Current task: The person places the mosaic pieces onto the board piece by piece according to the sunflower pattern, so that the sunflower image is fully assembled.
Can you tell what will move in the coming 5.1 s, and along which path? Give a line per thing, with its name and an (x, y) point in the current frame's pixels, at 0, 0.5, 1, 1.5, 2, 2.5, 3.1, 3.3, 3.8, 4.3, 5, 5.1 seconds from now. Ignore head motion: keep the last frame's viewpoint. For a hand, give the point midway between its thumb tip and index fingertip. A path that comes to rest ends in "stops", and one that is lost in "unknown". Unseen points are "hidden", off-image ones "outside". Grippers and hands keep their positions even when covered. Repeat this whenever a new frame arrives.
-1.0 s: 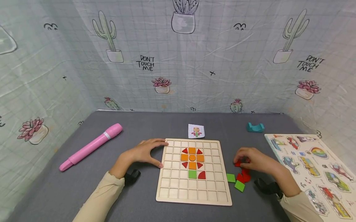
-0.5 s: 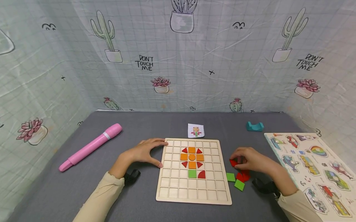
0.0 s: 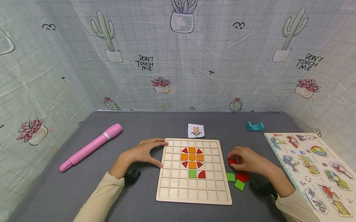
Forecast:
red quarter-circle mosaic piece: (231, 162) (221, 170) (212, 175) stops
red quarter-circle mosaic piece: hidden (251, 160) (251, 160) (251, 160) (251, 160) (250, 159) (250, 157) (250, 159) (245, 158) (243, 155) (240, 158) (240, 157)
right hand: (228, 164) (217, 173) (210, 178) (209, 179) (212, 177) (229, 166) (244, 161) (246, 162) (243, 161) (237, 160) stops

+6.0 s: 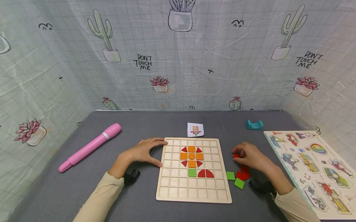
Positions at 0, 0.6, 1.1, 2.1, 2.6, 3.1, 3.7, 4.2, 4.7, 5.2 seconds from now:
red quarter-circle mosaic piece: (236, 157) (231, 156) (213, 162) (186, 172) (183, 173) stops
right hand: (232, 158) (226, 159) (208, 165) (182, 176) (182, 176) (182, 176) (200, 168) (221, 164) (237, 166) (244, 170)

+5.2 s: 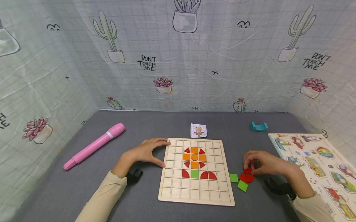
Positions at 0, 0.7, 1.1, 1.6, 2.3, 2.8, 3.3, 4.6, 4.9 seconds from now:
red quarter-circle mosaic piece: (248, 171) (242, 167) (238, 166) (237, 169) (238, 168) (230, 164) (210, 166) (178, 173) (178, 173)
right hand: (247, 173) (239, 168) (237, 165) (236, 169) (236, 170) (227, 167) (208, 170) (176, 176) (176, 176)

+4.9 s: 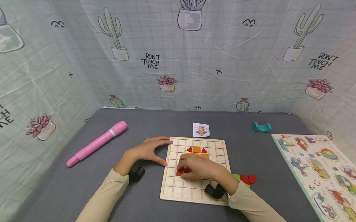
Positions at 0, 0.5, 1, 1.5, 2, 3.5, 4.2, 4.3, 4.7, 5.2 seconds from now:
green square mosaic piece: (236, 176) (236, 176) (236, 176) (236, 176) (237, 177) (226, 173) (208, 178) (206, 179) (200, 183) (197, 183)
right hand: (178, 175) (179, 173) (195, 171) (217, 170) (231, 176) (223, 176) (205, 181) (202, 183) (198, 188) (197, 186)

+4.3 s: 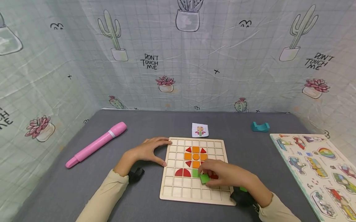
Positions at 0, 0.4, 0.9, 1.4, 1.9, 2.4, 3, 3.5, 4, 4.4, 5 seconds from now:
green square mosaic piece: (205, 179) (199, 182) stops
red quarter-circle mosaic piece: (252, 178) (252, 178) (252, 178) (252, 178) hidden hidden (250, 177) (242, 169) (243, 171) (240, 170) (234, 169)
right hand: (201, 183) (197, 188) (196, 186) (197, 185) (214, 181) (234, 175) (247, 179) (240, 172) (240, 171) (238, 172) (231, 172)

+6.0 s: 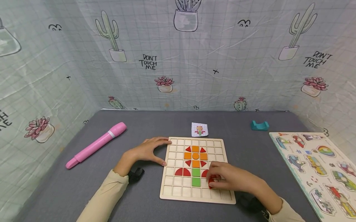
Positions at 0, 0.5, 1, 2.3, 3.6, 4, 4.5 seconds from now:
red quarter-circle mosaic piece: (212, 181) (211, 183) (210, 186) (204, 183) stops
right hand: (207, 186) (206, 189) (205, 193) (203, 186) (234, 179) (233, 175) (233, 176)

